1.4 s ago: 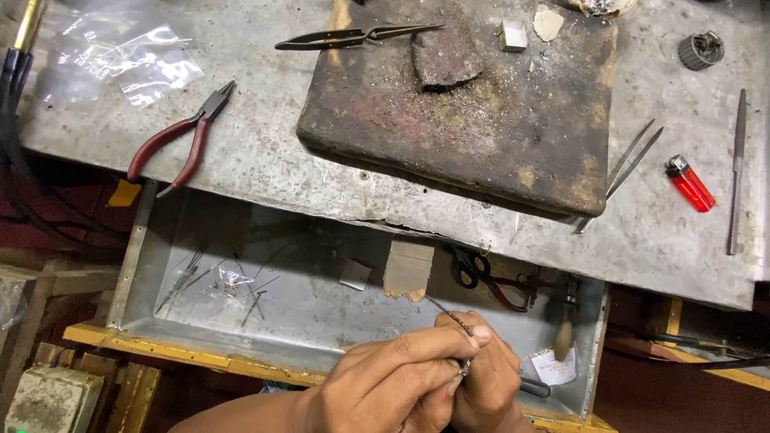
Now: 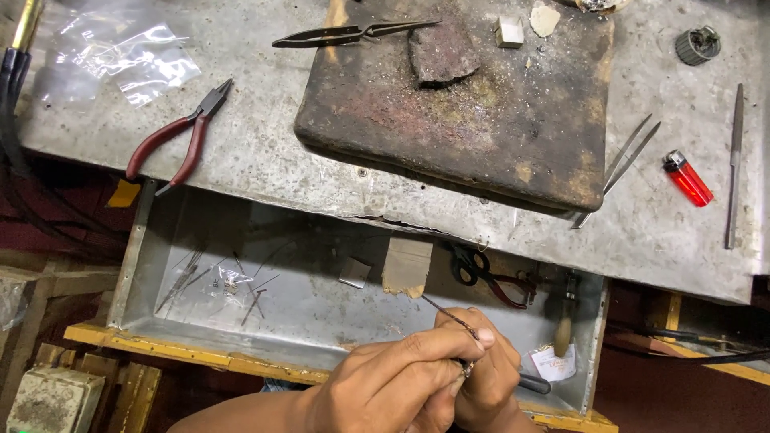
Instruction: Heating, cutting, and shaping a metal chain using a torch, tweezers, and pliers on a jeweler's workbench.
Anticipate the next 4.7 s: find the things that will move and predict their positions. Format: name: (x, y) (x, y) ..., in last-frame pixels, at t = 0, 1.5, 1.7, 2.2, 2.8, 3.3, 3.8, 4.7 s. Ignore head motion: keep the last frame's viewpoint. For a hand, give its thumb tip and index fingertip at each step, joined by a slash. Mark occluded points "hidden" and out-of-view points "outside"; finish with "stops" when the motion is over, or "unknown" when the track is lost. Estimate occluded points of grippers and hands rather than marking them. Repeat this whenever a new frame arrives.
thin metal chain: (469, 331) (459, 346) (457, 346) (452, 351) (452, 352) (448, 340) (445, 328) (453, 307)
red-handled cutters with dark blades: hidden (528, 385) (518, 379) (504, 369) (507, 367) (502, 361) (496, 348) (582, 328)
left hand: (448, 389)/(448, 379) (439, 353)/(445, 348) (441, 354)/(447, 349) (438, 349)/(446, 354) (435, 345)/(445, 352) (432, 342)/(429, 341) (430, 329)/(427, 336) (372, 300)/(374, 293)
right hand: (459, 353)/(443, 328) (464, 348)/(476, 329) (462, 341)/(466, 334) (470, 347)/(463, 340) (469, 349)/(463, 343) (468, 342)/(463, 341) (469, 332)/(464, 329) (536, 314)/(542, 319)

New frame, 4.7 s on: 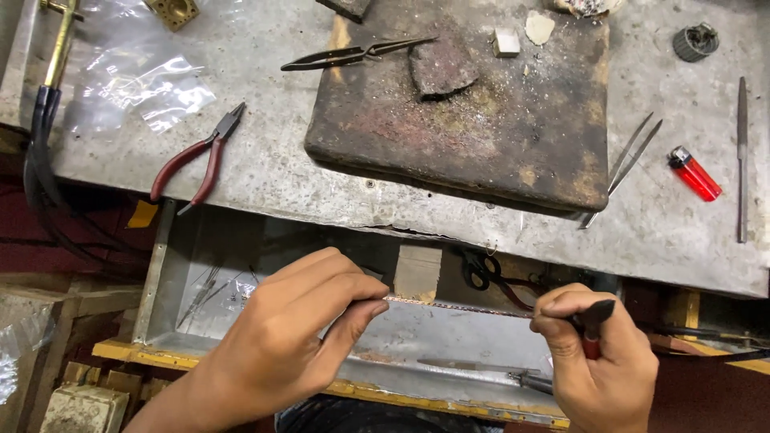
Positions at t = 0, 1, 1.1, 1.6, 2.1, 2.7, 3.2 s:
thin metal chain: (462, 308) (471, 330) (472, 331) (478, 327) (479, 326) (501, 350) (519, 282)
red-handled cutters with dark blades: (592, 325) (639, 359) (643, 360) (650, 358) (657, 358) (667, 382) (676, 302)
left hand: (383, 303)/(385, 296) (373, 324)/(371, 328) (374, 325)/(371, 331) (376, 318)/(375, 317) (374, 321)/(373, 319) (442, 358)/(439, 330) (428, 275)/(434, 276)
right hand: (545, 313)/(552, 317) (575, 332)/(590, 336) (578, 335)/(593, 338) (584, 329)/(599, 333) (585, 328)/(604, 334) (593, 352)/(606, 352) (610, 288)/(615, 287)

